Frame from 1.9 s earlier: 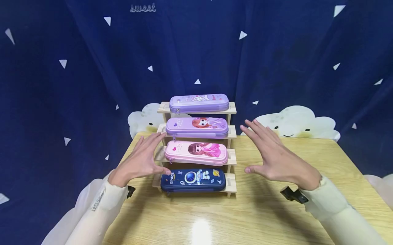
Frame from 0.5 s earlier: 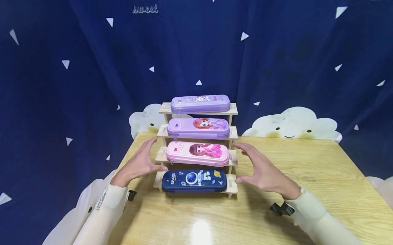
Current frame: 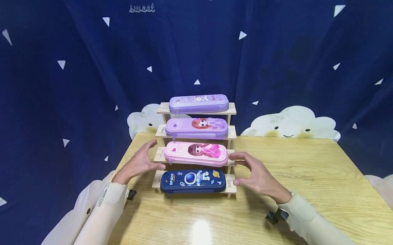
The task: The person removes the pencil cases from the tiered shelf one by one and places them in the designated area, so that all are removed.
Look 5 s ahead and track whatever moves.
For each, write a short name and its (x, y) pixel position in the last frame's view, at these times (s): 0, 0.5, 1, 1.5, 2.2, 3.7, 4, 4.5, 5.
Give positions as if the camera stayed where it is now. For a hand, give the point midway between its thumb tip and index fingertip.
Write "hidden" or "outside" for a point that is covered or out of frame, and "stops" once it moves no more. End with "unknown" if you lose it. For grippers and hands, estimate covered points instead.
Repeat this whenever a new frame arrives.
navy astronaut pencil case: (193, 180) (193, 180) (193, 180) (192, 182) (189, 187) (196, 178) (206, 161) (252, 120) (274, 116)
right hand: (232, 168) (231, 175) (225, 179) (223, 182) (214, 189) (226, 182) (239, 170) (278, 142) (293, 138)

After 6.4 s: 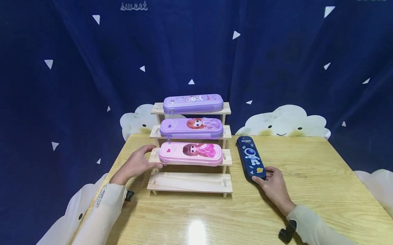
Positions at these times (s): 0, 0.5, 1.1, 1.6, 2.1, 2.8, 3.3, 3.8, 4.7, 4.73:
right hand: (261, 171) (259, 171) (266, 161) (283, 138) (283, 123) (245, 130) (222, 151) (216, 155) (208, 157) (208, 158)

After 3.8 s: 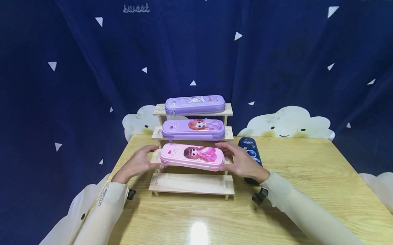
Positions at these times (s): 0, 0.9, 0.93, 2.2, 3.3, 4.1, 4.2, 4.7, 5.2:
pink princess pencil case: (192, 156) (191, 157) (192, 157) (200, 152) (283, 111) (277, 150) (277, 151) (273, 157) (271, 158)
right hand: (218, 156) (210, 158) (210, 159) (223, 162) (289, 130) (285, 162) (284, 163) (279, 169) (278, 169)

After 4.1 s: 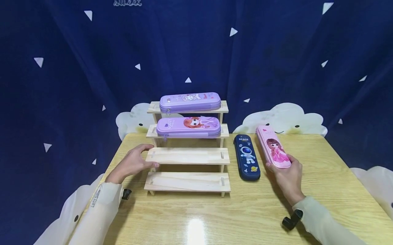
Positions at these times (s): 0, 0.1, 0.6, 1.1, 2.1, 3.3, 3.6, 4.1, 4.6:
pink princess pencil case: (273, 148) (273, 149) (269, 154) (267, 156) (270, 163) stops
right hand: (280, 159) (279, 160) (275, 166) (273, 166) (289, 138) (243, 87) (223, 98) (210, 118) (208, 125)

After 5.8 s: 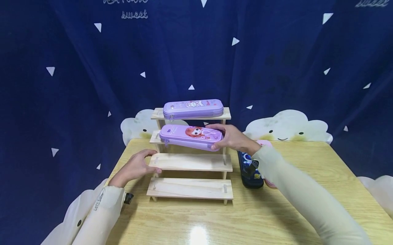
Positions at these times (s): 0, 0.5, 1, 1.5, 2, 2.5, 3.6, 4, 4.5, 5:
purple princess pencil case: (192, 137) (196, 136) (209, 120) (244, 87) (281, 79) (306, 92) (303, 135) (297, 146) (290, 158) (289, 161)
right hand: (210, 138) (214, 139) (233, 126) (269, 102) (303, 98) (324, 110) (316, 144) (310, 154) (303, 164) (300, 170)

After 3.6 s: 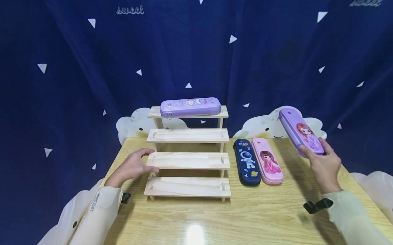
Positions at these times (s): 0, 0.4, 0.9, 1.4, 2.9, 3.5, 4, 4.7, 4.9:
purple princess pencil case: (302, 133) (295, 144) (288, 156) (287, 159) (288, 167) stops
right hand: (312, 142) (306, 152) (300, 161) (296, 168) (320, 119) (282, 71) (224, 94) (213, 106) (210, 107)

